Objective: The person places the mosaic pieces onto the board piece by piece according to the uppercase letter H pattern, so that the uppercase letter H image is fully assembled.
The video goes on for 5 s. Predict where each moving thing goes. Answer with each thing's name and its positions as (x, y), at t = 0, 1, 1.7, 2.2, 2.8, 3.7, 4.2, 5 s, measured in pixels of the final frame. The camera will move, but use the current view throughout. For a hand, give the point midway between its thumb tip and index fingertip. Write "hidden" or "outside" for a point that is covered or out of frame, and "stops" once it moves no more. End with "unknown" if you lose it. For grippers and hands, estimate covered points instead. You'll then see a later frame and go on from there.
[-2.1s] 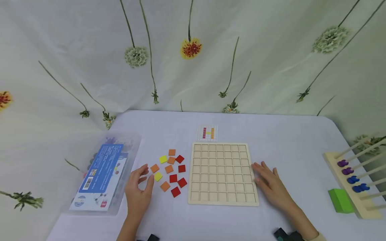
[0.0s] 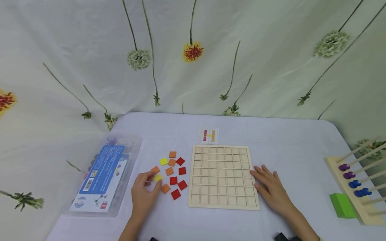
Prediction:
red square mosaic tile: (174, 181) (174, 181) (173, 180) (180, 161) (211, 155) stops
left hand: (152, 175) (166, 180) (166, 180) (173, 162) (204, 155) (206, 156) (179, 147) (168, 166)

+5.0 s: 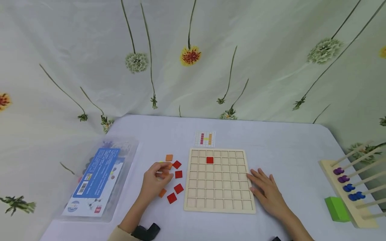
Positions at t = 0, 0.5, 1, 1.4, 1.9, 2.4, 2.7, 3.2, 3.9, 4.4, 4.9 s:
red square mosaic tile: (179, 174) (179, 174) (179, 174) (179, 174) (179, 174) (177, 173) (177, 172) (188, 163) (208, 164) (209, 167) (210, 167)
left hand: (165, 169) (166, 170) (167, 173) (170, 174) (170, 174) (169, 174) (168, 172) (180, 163) (200, 164) stops

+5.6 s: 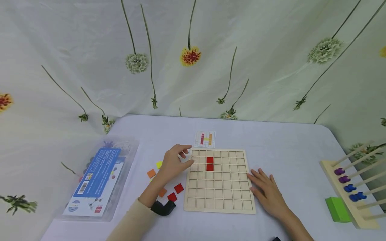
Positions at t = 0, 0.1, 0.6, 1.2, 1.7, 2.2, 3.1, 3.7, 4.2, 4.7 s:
red square mosaic tile: (177, 164) (177, 164) (177, 164) (177, 164) (177, 164) (178, 164) (178, 163) (194, 162) (209, 171) (210, 175)
left hand: (185, 154) (179, 153) (170, 159) (169, 163) (170, 163) (171, 164) (171, 164) (187, 163) (202, 172) (203, 174)

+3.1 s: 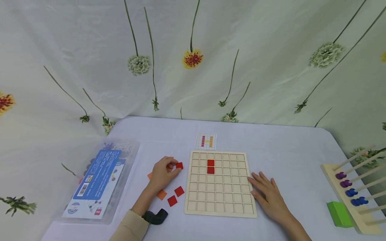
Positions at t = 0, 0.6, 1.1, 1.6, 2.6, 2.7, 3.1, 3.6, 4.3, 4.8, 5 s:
red square mosaic tile: (179, 165) (195, 165) (210, 173) (211, 177) stops
left hand: (172, 166) (188, 165) (202, 174) (203, 177) (171, 171) (168, 176) (167, 187) (170, 190) (171, 191) (170, 190) (169, 188)

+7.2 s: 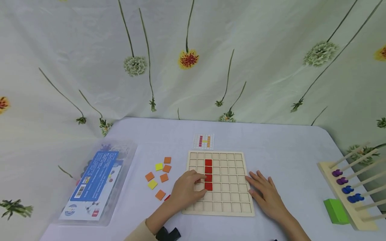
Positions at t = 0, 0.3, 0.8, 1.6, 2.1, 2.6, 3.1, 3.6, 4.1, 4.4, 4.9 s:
red square mosaic tile: (168, 197) (168, 197) (168, 197) (168, 197) (170, 200) (170, 199) (170, 196) (177, 187) (203, 188) (207, 191) (208, 195)
left hand: (198, 184) (181, 185) (159, 191) (163, 198) (163, 199) (164, 200) (162, 197) (170, 188) (195, 189) (199, 192) (201, 195)

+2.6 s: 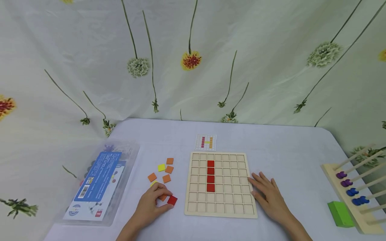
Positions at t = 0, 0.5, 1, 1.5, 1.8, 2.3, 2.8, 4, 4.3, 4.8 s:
red square mosaic tile: (173, 200) (172, 197) (180, 188) (205, 189) (209, 192) (211, 196) stops
left hand: (166, 201) (165, 198) (172, 189) (198, 190) (202, 193) (203, 196) (203, 197) (152, 165) (153, 167) (153, 168)

